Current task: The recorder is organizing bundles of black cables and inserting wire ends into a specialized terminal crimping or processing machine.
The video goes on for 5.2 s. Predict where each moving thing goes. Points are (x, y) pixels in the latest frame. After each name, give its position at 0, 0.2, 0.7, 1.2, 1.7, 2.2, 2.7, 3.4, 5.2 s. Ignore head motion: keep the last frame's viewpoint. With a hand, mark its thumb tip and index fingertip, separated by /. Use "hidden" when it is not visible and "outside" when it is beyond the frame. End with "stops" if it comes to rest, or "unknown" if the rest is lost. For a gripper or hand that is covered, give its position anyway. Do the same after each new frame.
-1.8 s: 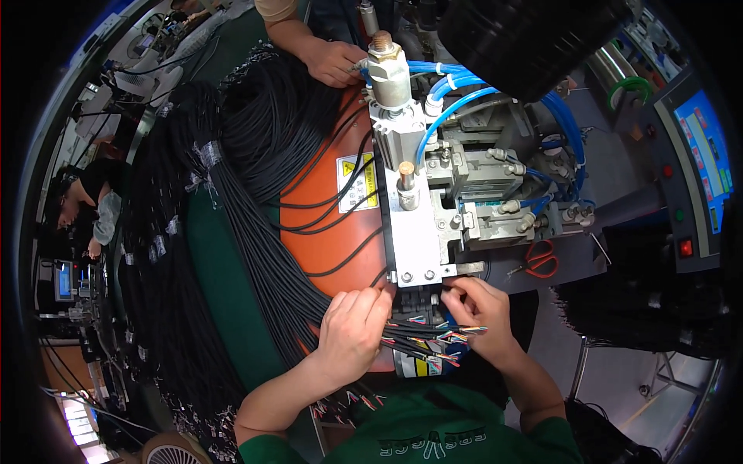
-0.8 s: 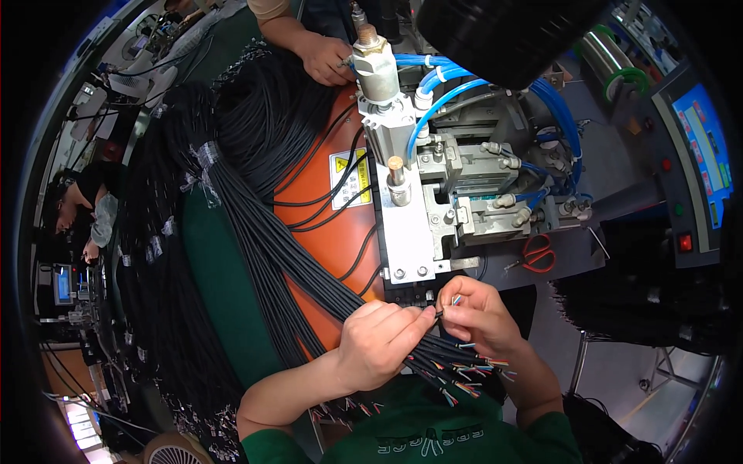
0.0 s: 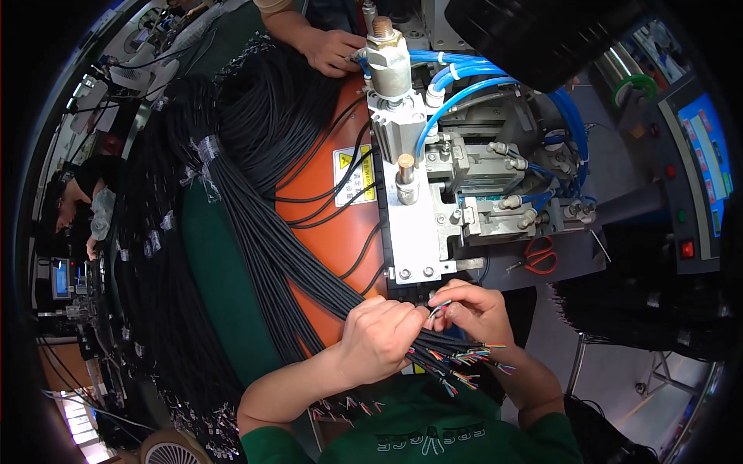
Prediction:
black cable: (430, 313) (428, 315) (424, 300) stops
left hand: (425, 334)/(421, 320) (418, 342)/(419, 319) (409, 333)/(424, 304) (414, 330)/(430, 299) stops
right hand: (443, 311)/(433, 298) (443, 315)/(429, 303) (445, 304)/(448, 302) (444, 299)/(445, 294) (442, 302)/(445, 296) (443, 303)/(446, 298) (446, 301)/(447, 294) stops

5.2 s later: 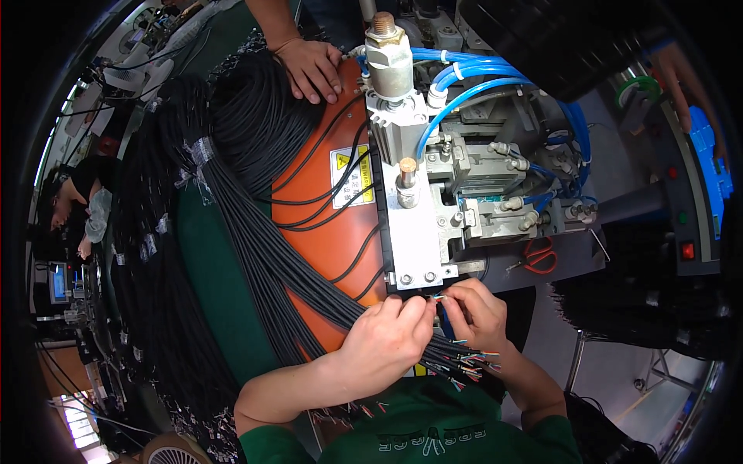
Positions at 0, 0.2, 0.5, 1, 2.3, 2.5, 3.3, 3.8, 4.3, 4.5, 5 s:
taped bundle of black cables: (259, 249) (258, 249) (258, 248) (256, 256) (239, 236) (233, 238) (235, 236) (230, 239) (252, 245) (250, 251) (254, 243)
black cable: (427, 298) (427, 298) (425, 293) (425, 297) (379, 298) (380, 304) (385, 297) (382, 300) (356, 281) stops
right hand: (446, 300)/(449, 293) (446, 297)/(450, 288) (443, 294)/(449, 293) (435, 294)/(438, 310) (418, 287)/(416, 299) (418, 286)/(416, 301) (419, 289)/(414, 299) (421, 289)/(419, 297) (427, 317)/(415, 303) (437, 308)/(426, 297) (427, 315)/(421, 303)

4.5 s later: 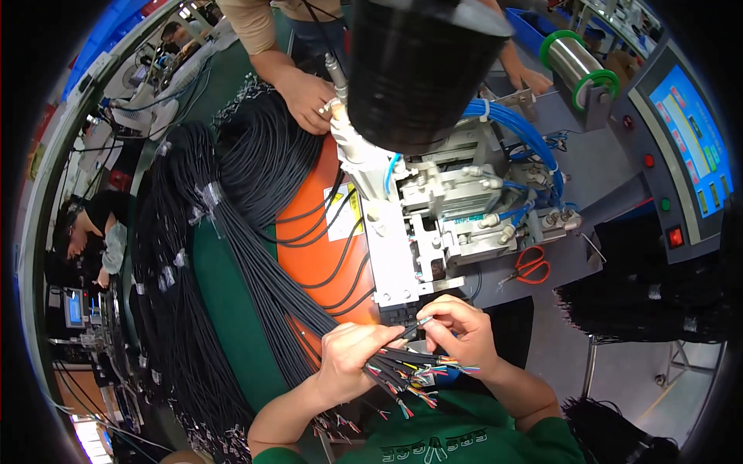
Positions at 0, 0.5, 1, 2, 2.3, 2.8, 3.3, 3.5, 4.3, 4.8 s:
black cable: (409, 329) (414, 332) (411, 335) (411, 317) (411, 316) (412, 313) (409, 314) (327, 318) (344, 304) (344, 304)
left hand: (401, 350)/(396, 332) (401, 362)/(405, 329) (401, 360)/(406, 337) (408, 352)/(414, 326) (407, 354)/(423, 320) (411, 346)/(425, 316) (396, 351)/(406, 324) (377, 348)/(386, 320) (401, 371)/(412, 340) (416, 354)/(414, 339)
right hand: (429, 324)/(418, 315) (420, 331)/(414, 321) (418, 329)/(412, 324) (436, 322)/(439, 320) (436, 323)/(438, 317) (436, 318)/(436, 312) (435, 315)/(439, 311) (438, 317)/(441, 312) (435, 342)/(424, 335) (438, 333)/(424, 319)

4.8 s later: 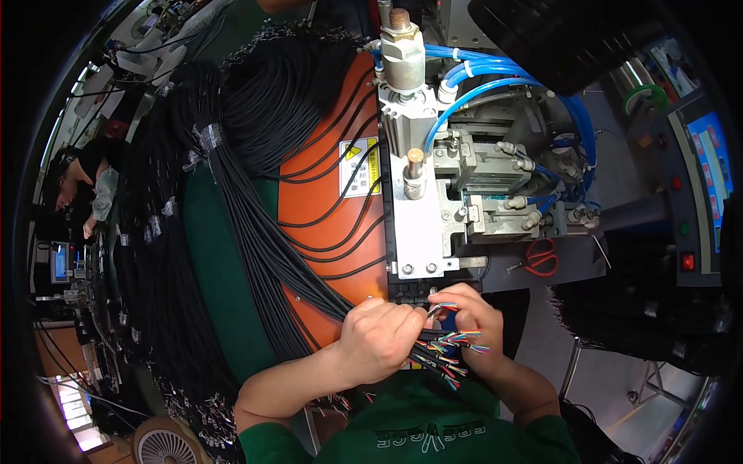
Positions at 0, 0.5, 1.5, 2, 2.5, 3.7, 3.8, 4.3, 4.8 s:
black cable: (431, 313) (434, 312) (427, 295) (428, 288) (393, 280) (358, 271) stops
black cable: hidden hidden hidden hidden hidden (428, 314) (431, 313) (429, 314) (428, 298)
left hand: (419, 332)/(421, 316) (416, 341)/(423, 319) (410, 328)/(434, 296) (415, 322)/(428, 295) (381, 316)/(392, 286) (417, 330)/(419, 316) (416, 331)/(419, 317) (414, 342)/(423, 319) (409, 330)/(434, 299)
right hand: (446, 312)/(433, 295) (448, 309)/(435, 301) (443, 297)/(446, 292) (444, 295)/(446, 287) (444, 309)/(444, 282) (447, 320)/(440, 296) (448, 317)/(439, 298) (440, 308)/(443, 302) (442, 300)/(447, 296)

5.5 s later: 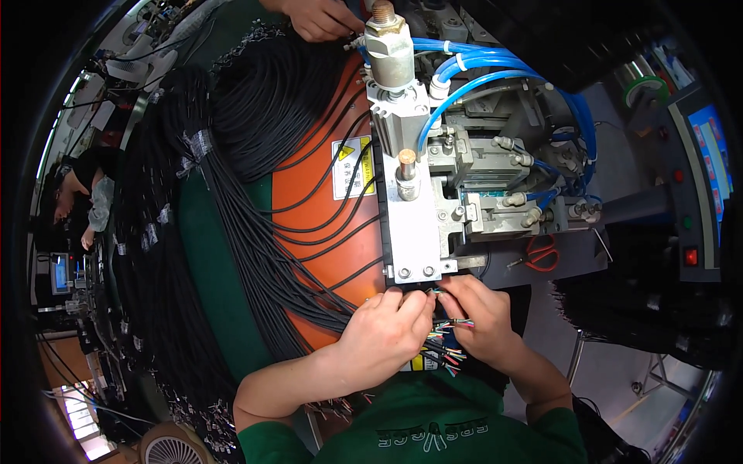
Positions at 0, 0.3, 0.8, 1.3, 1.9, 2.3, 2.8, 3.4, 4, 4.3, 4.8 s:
taped bundle of black cables: (247, 246) (242, 251) (235, 251) (226, 248) (237, 241) (256, 233) (231, 195) stops
black cable: (426, 291) (422, 290) (387, 294) (382, 298) (369, 285) hidden hidden hidden hidden hidden hidden
left hand: (415, 327)/(424, 301) (405, 329)/(421, 300) (361, 330)/(375, 301) (357, 331)/(372, 303) (357, 317)/(361, 280) (373, 346)/(381, 313) (357, 357)/(377, 329) (352, 70)/(338, 59) (353, 71)/(343, 66) (354, 72)/(346, 66) (364, 79)/(367, 75)
right hand: (442, 296)/(444, 289) (437, 294)/(443, 291) (426, 294)/(431, 290) (420, 296)/(426, 290) (430, 310)/(435, 295) (409, 326)/(408, 303) (371, 383)/(370, 355) (389, 377)/(373, 371) stops

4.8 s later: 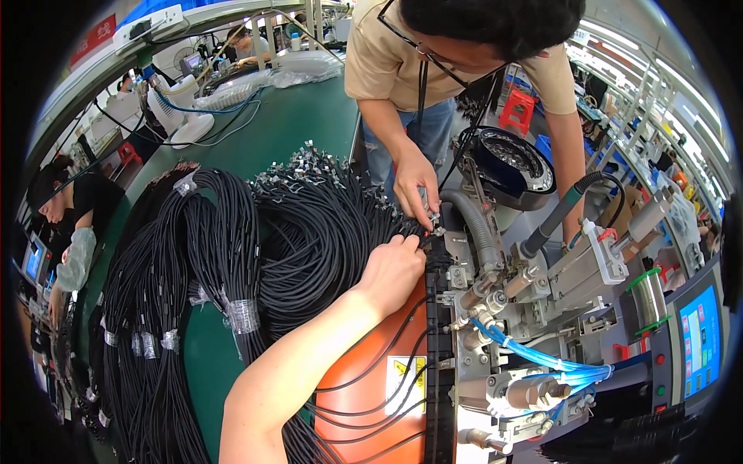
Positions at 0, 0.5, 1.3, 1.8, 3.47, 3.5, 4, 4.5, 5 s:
black cable with metal plug: (420, 246) (423, 223) (419, 225) (414, 251) hidden hidden hidden hidden hidden
left hand: (409, 264)/(411, 260) (425, 243)/(422, 243) (419, 231)/(415, 227) (346, 319)/(340, 314) (283, 407)/(278, 404) stops

